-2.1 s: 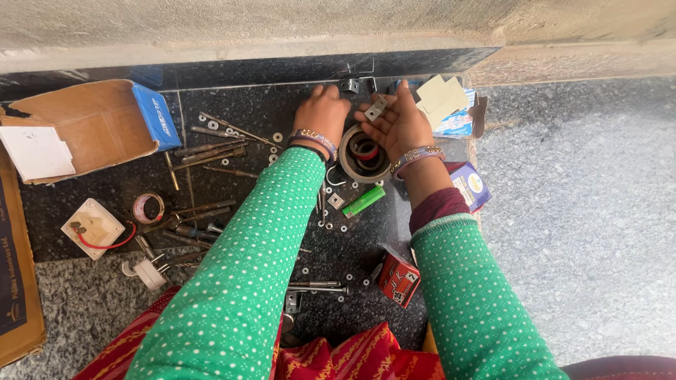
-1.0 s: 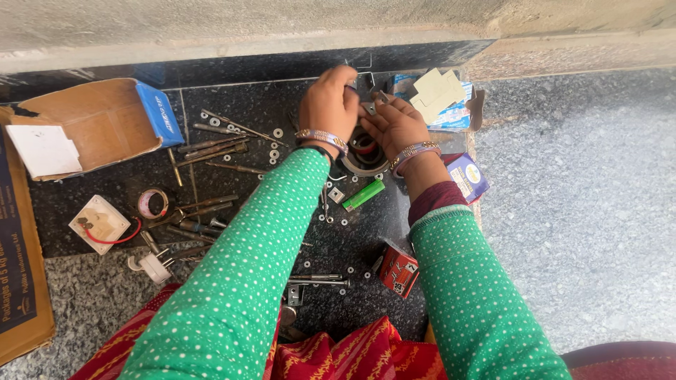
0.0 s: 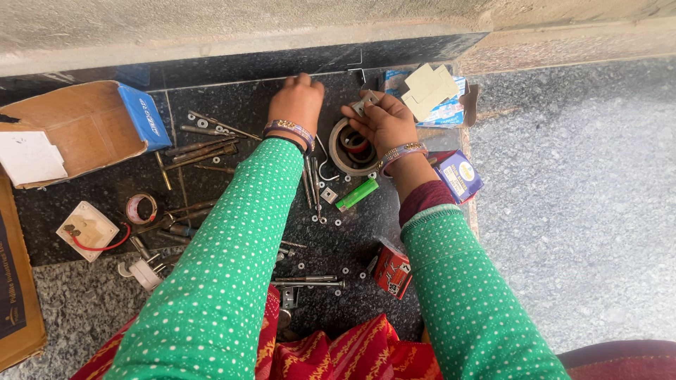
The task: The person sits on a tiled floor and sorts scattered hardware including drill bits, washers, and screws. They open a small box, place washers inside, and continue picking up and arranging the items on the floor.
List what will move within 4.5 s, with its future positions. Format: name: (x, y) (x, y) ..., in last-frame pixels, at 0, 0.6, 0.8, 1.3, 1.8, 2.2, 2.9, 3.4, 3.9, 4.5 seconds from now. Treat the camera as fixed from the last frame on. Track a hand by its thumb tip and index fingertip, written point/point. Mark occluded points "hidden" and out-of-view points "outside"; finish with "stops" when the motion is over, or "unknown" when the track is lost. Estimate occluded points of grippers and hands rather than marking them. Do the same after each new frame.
bunch of metal brackets: (363, 104) (363, 102) (364, 101) (377, 98) (369, 104) (367, 108) (366, 108) (373, 105) (365, 140) (408, 186)
small metal clamp bracket: (332, 85) (310, 91) (320, 95) (371, 95) (371, 96) hidden hidden hidden hidden hidden
bent metal bracket: (359, 76) (359, 76) (359, 76) (359, 76) (359, 76) hidden hidden (359, 114) (362, 124) hidden
left hand: (307, 103)/(311, 93) (313, 97)/(314, 85) (321, 101)/(323, 81) (362, 101)/(376, 90) (353, 99)/(367, 73) (356, 110)/(363, 79) (309, 89)/(313, 88) (359, 99)/(361, 94) (358, 128)/(367, 103) (401, 261)/(386, 211)
right hand: (369, 102)/(361, 92) (370, 100)/(361, 91) (371, 99)/(362, 90) (395, 82)/(373, 88) (370, 98)/(365, 93) (367, 107)/(363, 93) (367, 106)/(362, 95) (369, 109)/(361, 98) (367, 120)/(354, 128) (419, 203)/(402, 177)

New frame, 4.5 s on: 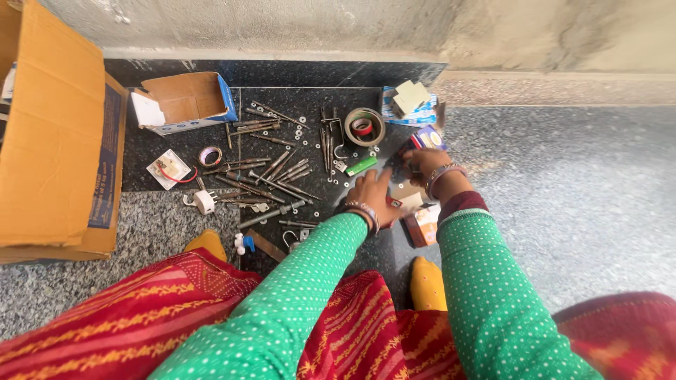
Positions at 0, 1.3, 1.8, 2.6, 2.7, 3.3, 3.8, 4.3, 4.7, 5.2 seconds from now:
small red cardboard box: (396, 204) (385, 189) (386, 187) (378, 179) (378, 180) (379, 182) stops
bunch of metal brackets: (407, 165) (397, 194) (397, 186) (384, 174) (385, 175) (386, 177) (390, 177) (389, 179) hidden hidden
left hand: (399, 212)/(389, 172) (384, 203)/(375, 182) (381, 194)/(371, 177) (365, 172)/(367, 170) (366, 171)/(366, 168) (367, 175)/(365, 168) stops
right hand: (415, 179)/(402, 158) (398, 193)/(395, 188) (398, 183)/(395, 179) (389, 177)/(389, 169) (391, 176)/(390, 169) (389, 181)/(388, 180) (388, 187)/(399, 185) (379, 190)/(391, 194) (388, 186)/(393, 181) (404, 177)/(402, 178)

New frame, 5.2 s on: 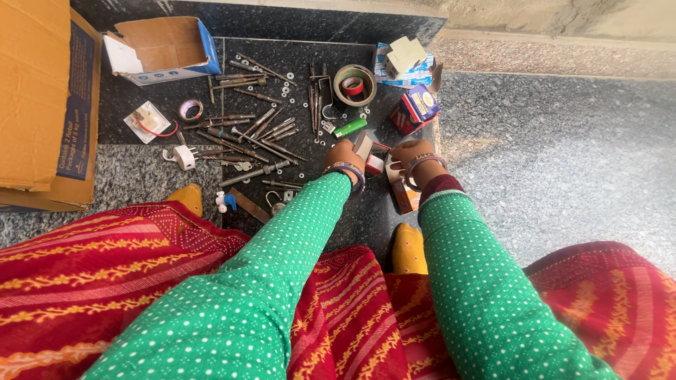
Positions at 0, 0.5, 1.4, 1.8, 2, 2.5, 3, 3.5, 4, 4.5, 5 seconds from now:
small red cardboard box: (373, 157) (379, 160) (374, 158) (372, 154) (371, 154) (376, 153) (379, 154) (379, 151) (376, 151) (373, 147) (369, 144)
left hand: (356, 154)/(351, 146) (371, 162)/(364, 155) (363, 158)/(355, 150) (360, 157)/(353, 147) (360, 157)/(352, 146) (363, 158)/(355, 148) (372, 162)/(364, 150) (374, 162)/(366, 149) (364, 157)/(357, 148) (362, 157)/(354, 146) (356, 153)/(346, 142)
right hand: (393, 152)/(392, 154) (391, 147)/(402, 152) (382, 135)/(388, 145) (391, 137)/(386, 148) (390, 136)/(382, 145) (390, 151)/(396, 155) (391, 124)/(397, 142) (399, 121)/(384, 143) (399, 124)/(383, 145) (397, 131)/(381, 141) (404, 119)/(380, 135)

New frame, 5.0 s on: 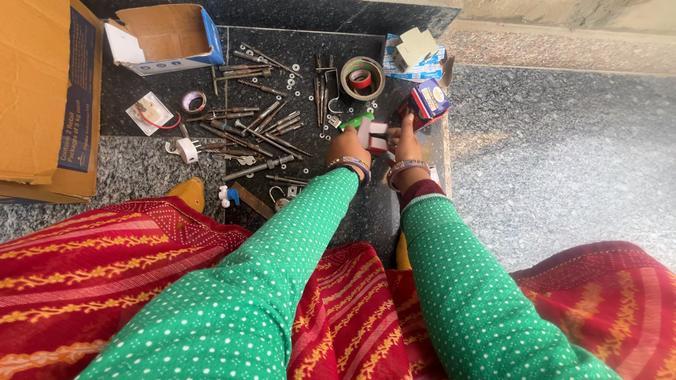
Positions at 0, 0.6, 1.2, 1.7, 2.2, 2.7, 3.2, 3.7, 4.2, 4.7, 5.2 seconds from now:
left hand: (361, 147)/(351, 136) (360, 138)/(357, 137) (374, 143)/(366, 136) (374, 145)/(364, 134) (369, 150)/(372, 134) (367, 151)/(365, 139) (370, 153)/(365, 140) (372, 158)/(367, 138) (368, 145)/(367, 137) (357, 157)/(356, 143) (333, 137)/(332, 123)
right hand: (412, 114)/(386, 130) (387, 130)/(388, 134) (383, 132)/(381, 130) (383, 127)/(383, 136) (380, 131)/(385, 123) (384, 132)/(382, 128) (381, 127)/(384, 122) (384, 134)/(386, 130) (382, 135)/(389, 127) (381, 143)/(391, 132) (366, 161)/(392, 139)

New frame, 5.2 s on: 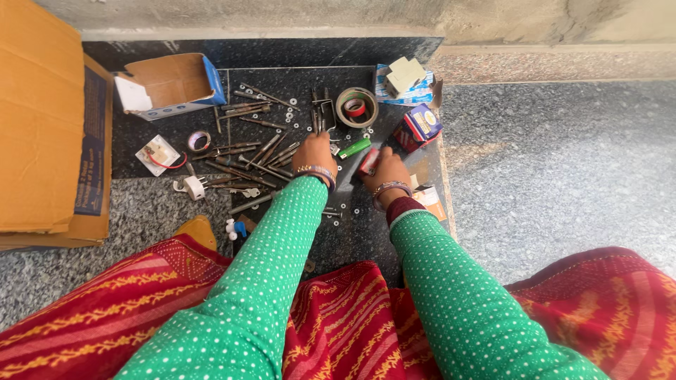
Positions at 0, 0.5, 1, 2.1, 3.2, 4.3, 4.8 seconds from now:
small red cardboard box: (370, 161) (395, 146) stops
orange and white carton: (428, 202) (428, 202) (428, 202) (428, 202) (428, 202) (349, 141) (319, 121)
open blue cardboard box: (171, 85) (171, 85) (166, 73) (171, 63) (186, 78) (182, 95) (182, 95)
left hand: (327, 156)/(325, 142) (296, 129)/(288, 111) (233, 105)/(226, 90) (230, 112)/(218, 99) (267, 127)/(255, 90) (344, 129)/(334, 140) (338, 143)/(327, 112)
right hand: (361, 176)/(384, 154) (392, 152)/(405, 138) (349, 108)/(364, 81) (305, 107)/(321, 94) (364, 129)/(370, 124) (351, 130)/(347, 138) (328, 154)/(338, 111)

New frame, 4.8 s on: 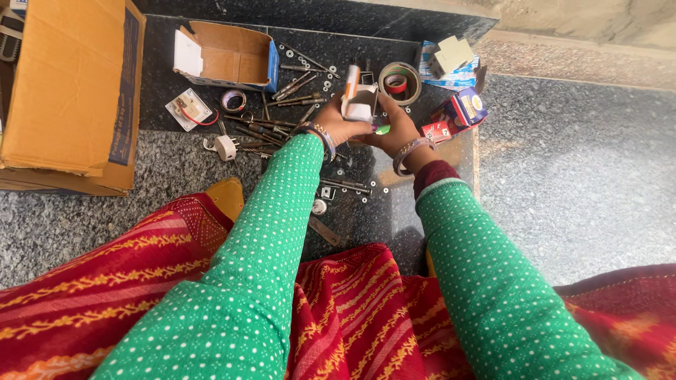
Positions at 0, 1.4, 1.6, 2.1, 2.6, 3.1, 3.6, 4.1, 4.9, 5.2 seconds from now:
orange and white carton: (359, 101) (358, 82) (359, 78) (395, 80) (408, 82) (398, 84) (387, 83) (382, 72) (416, 89) (429, 101)
left hand: (375, 127)/(365, 93) (328, 84)/(337, 85) (330, 80)/(336, 80) (372, 75)/(365, 59) (379, 60)/(377, 41) (375, 60)/(360, 38) (364, 77)/(363, 73) (386, 105)/(367, 73) (410, 97)/(402, 57) (429, 118)/(434, 110)
right hand: (362, 138)/(376, 93) (401, 75)/(391, 81) (402, 75)/(395, 83) (415, 69)/(398, 74) (431, 73)/(412, 74) (416, 71)/(401, 69) (405, 72)/(415, 55) (421, 65)/(387, 71) (450, 88)/(428, 86) (470, 85)/(432, 72)

